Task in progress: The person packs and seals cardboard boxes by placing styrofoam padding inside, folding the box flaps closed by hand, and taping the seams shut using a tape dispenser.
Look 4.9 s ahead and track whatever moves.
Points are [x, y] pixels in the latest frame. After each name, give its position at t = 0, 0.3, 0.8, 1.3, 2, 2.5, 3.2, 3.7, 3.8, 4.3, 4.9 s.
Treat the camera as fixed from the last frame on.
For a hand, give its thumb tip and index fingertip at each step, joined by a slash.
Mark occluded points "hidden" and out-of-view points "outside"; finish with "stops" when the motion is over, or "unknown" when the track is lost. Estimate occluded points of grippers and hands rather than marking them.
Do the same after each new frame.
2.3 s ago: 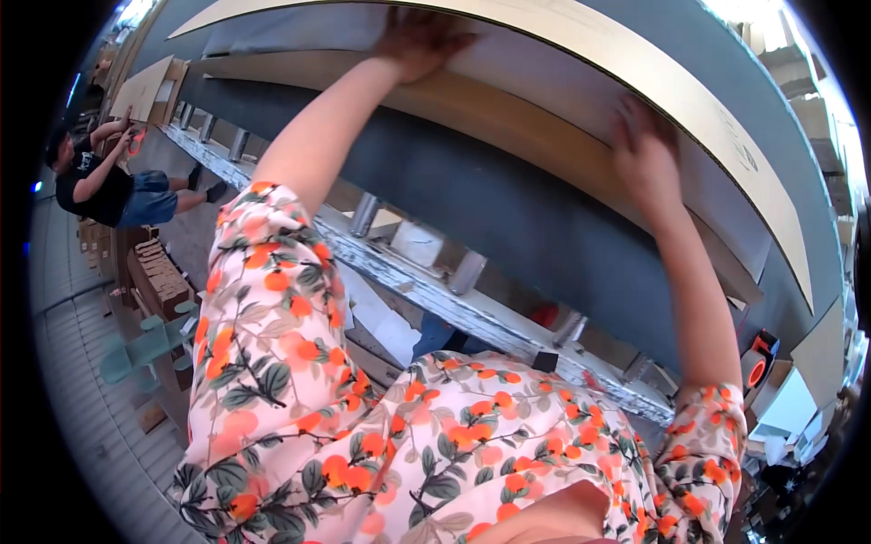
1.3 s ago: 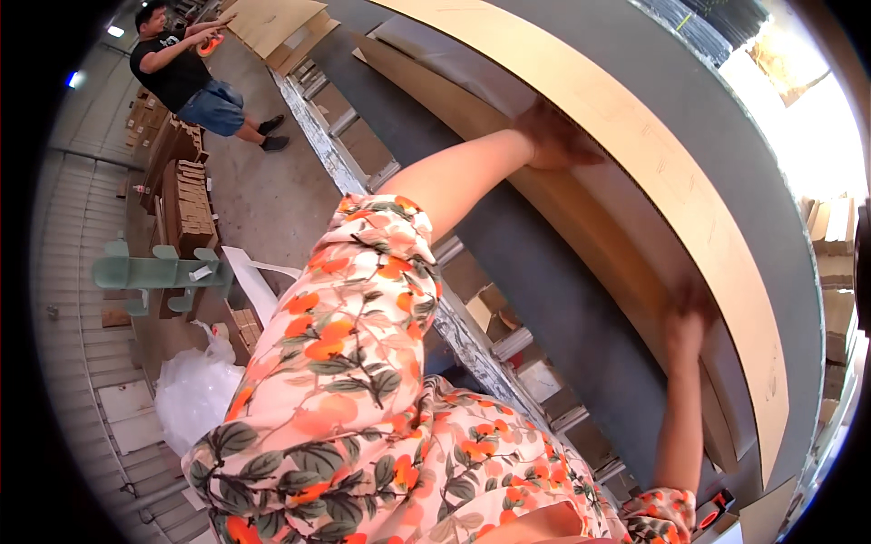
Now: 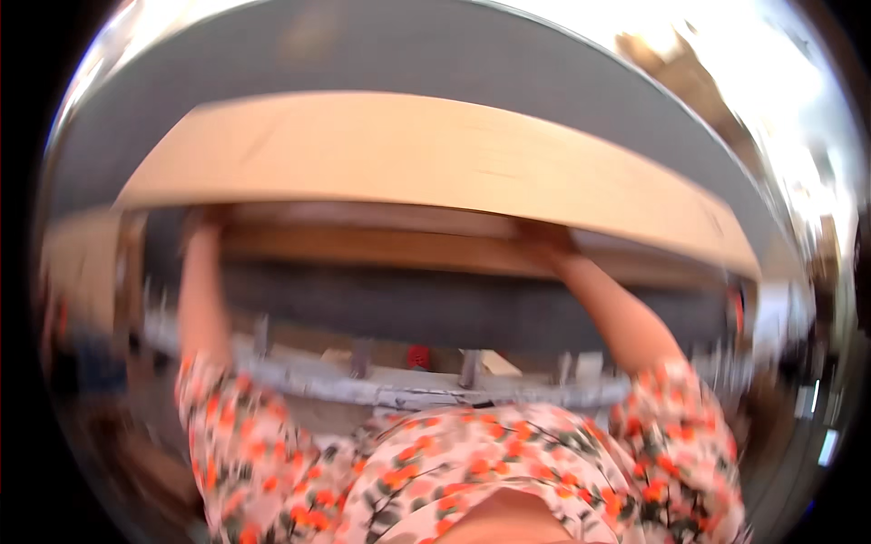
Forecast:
long cardboard box: [422, 184] [422, 184] [422, 184] [422, 184] [422, 184] [422, 184] [611, 168] [604, 182] [599, 184] [592, 182] [580, 175]
left hand: [224, 195]/[216, 176] [227, 168]/[222, 154] [243, 153]/[238, 147] [239, 142]/[236, 138] [220, 167]/[230, 161] [399, 172]/[389, 145] [633, 251]/[647, 228] [635, 253]/[637, 236] [640, 253]/[640, 240] [654, 252]/[673, 223] [667, 259]/[685, 236]
right hand: [513, 222]/[511, 210] [501, 213]/[498, 190] [533, 204]/[537, 192] [537, 184]/[541, 159] [495, 191]/[492, 175] [509, 222]/[509, 207] [656, 196]/[646, 183] [678, 266]/[689, 217] [672, 263]/[684, 221] [676, 242]/[679, 205] [676, 139]/[686, 121]

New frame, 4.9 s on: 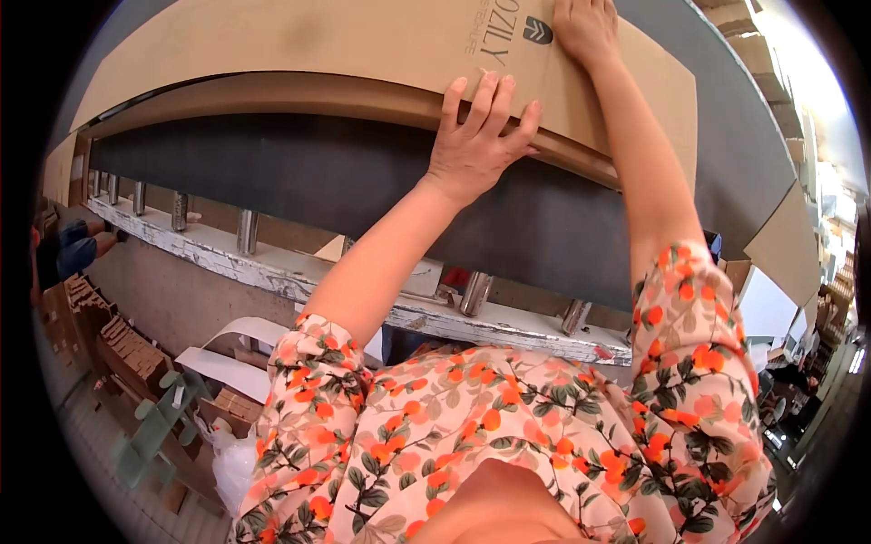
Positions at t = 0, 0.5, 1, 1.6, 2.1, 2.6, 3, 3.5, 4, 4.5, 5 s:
long cardboard box: [367, 41] [362, 65] [375, 86] [364, 42] [344, 61] [370, 52] [355, 65] [364, 54] [345, 44] [347, 31] [286, 32]
blue and orange tape dispenser: [713, 246] [713, 246] [713, 246] [713, 246] [641, 219] [590, 209] [561, 125] [529, 179] [528, 192] [584, 149] [503, 45]
left hand: [518, 144]/[531, 105] [520, 145]/[524, 127] [533, 170]/[530, 140] [515, 167]/[548, 130] [445, 131]/[474, 106] [499, 132]/[521, 113] [504, 121]/[525, 102] [500, 113]/[514, 96] [505, 121]/[522, 88] [505, 128]/[516, 97] [277, 88]/[257, 68]
right hand: outside outside outside/[573, 0] [567, 6]/outside [643, 230]/[641, 228] [614, 206]/[600, 198] [550, 95]/[570, 112] [506, 188]/[540, 168] [512, 179]/[527, 164] [614, 137]/[591, 125] [501, 16]/outside

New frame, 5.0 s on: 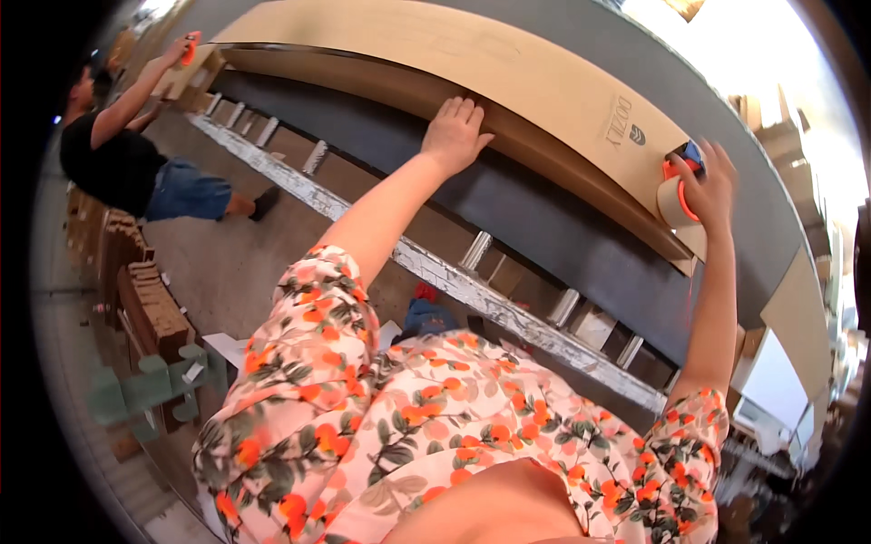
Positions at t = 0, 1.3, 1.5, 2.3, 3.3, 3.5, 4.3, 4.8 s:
long cardboard box: [490, 82] [464, 69] [463, 67] [446, 81] [467, 63] [475, 75] [459, 67] [459, 72]
blue and orange tape dispenser: [682, 188] [642, 145] stops
left hand: [488, 131]/[477, 104] [497, 133]/[494, 98] [503, 101]/[480, 104] [486, 81]/[474, 99] [515, 134]/[528, 111] [474, 114]/[472, 92] [462, 118]/[459, 96] [450, 116]/[444, 94]
right hand: [679, 158]/[702, 142] [514, 71]/[530, 45] [502, 75]/[523, 52] [547, 16]/[565, 28] [543, 127]/[555, 93] [539, 123]/[548, 93] [506, 138]/[500, 98] [497, 142]/[486, 102]

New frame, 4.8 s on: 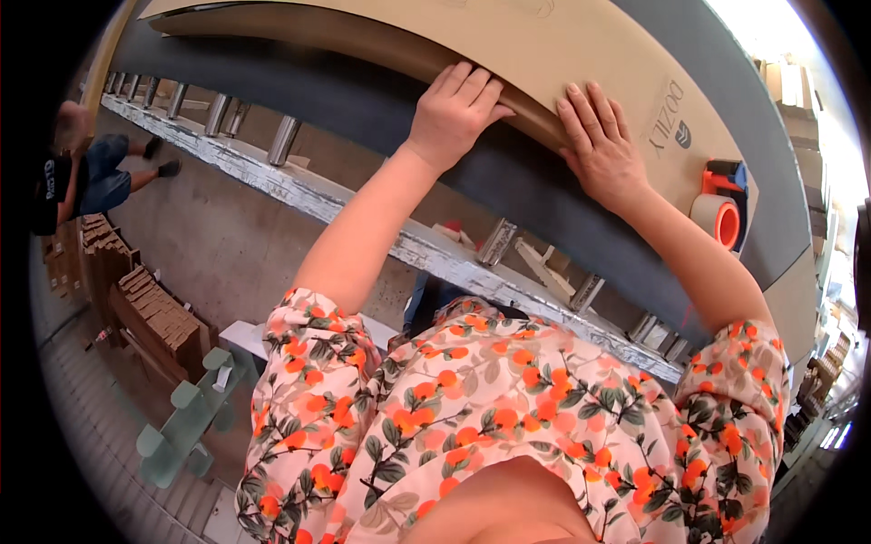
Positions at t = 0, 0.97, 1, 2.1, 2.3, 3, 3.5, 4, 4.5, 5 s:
long cardboard box: [517, 48] [504, 53] [509, 52] [534, 24] [528, 15] [497, 6] [488, 2] [492, 1] outside outside
blue and orange tape dispenser: [720, 208] [705, 190] [701, 188] [612, 207] [607, 190] [672, 189] [680, 102] [690, 119] [781, 195] [781, 195]
left hand: [504, 111]/[497, 81] [498, 111]/[533, 73] [507, 113]/[542, 76] [614, 120]/[633, 110] [612, 119]/[629, 107] [573, 105]/[618, 99] [576, 112]/[610, 64] [371, 14]/outside [495, 10]/outside [553, 33]/outside
right hand: [565, 150]/[560, 101] [714, 185]/[726, 176] [706, 197]/[714, 189] [593, 207]/[627, 192] [593, 185]/[620, 177] [681, 171]/[677, 157] [710, 97]/[691, 75] [690, 87]/[713, 82] [560, 66]/outside [564, 55]/outside

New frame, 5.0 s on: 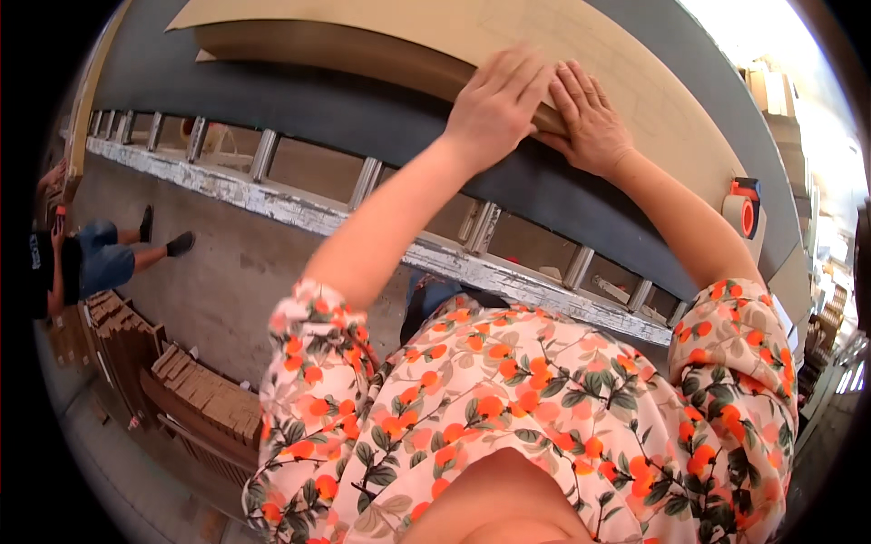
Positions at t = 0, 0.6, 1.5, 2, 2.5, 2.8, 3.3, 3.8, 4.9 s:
long cardboard box: [544, 68] [552, 90] [531, 101] [567, 119] [510, 92] [502, 94] [497, 87] [502, 96] [480, 82]
blue and orange tape dispenser: [742, 208] [742, 208] [742, 208] [742, 208] [708, 191] [687, 208] [614, 146] [570, 213] [586, 124]
left hand: [534, 115]/[546, 71] [553, 141]/[574, 96] [570, 149]/[574, 107] [565, 156]/[589, 112] [510, 142]/[525, 102] [536, 155]/[552, 119] [570, 151]/[582, 127] [549, 137]/[560, 127] [522, 156]/[537, 130]
right hand: [545, 132]/[552, 77] [615, 99]/[641, 74] [591, 3]/[608, 15] [578, 6]/[586, 17] [717, 199]/[716, 208] [688, 221]/[682, 220] [605, 126]/[618, 131] [547, 225]/[579, 206] [614, 121]/[600, 115]

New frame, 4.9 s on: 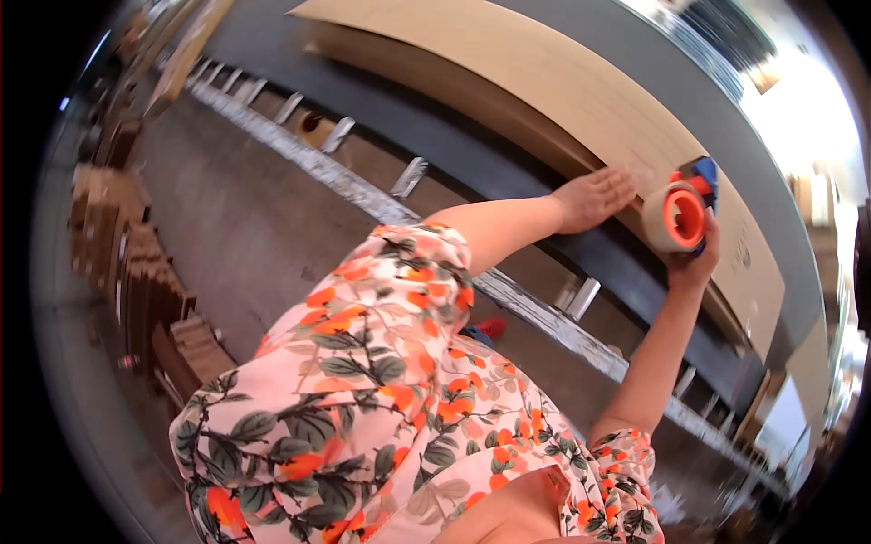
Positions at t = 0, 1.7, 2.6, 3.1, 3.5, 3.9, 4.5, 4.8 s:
long cardboard box: [592, 122] [684, 171] [662, 165] [697, 191] [665, 160] [655, 135] [636, 135] [625, 133]
blue and orange tape dispenser: [682, 208] [776, 275] [776, 275] [776, 275] [761, 255] [708, 280] [674, 202] [597, 261]
left hand: [608, 215]/[632, 194] [641, 171]/[672, 130] [616, 182]/[632, 148] [617, 200]/[660, 165] [604, 187]/[637, 143] [646, 199]/[668, 155] [622, 177]/[650, 169] [604, 171]/[631, 166]
right hand: [709, 215]/[697, 202] [802, 110]/[814, 94] [683, 61]/[698, 70] [684, 64]/[687, 64] [758, 261]/[757, 274] [729, 282]/[715, 270] [669, 179]/[683, 195] [577, 258]/[620, 252]

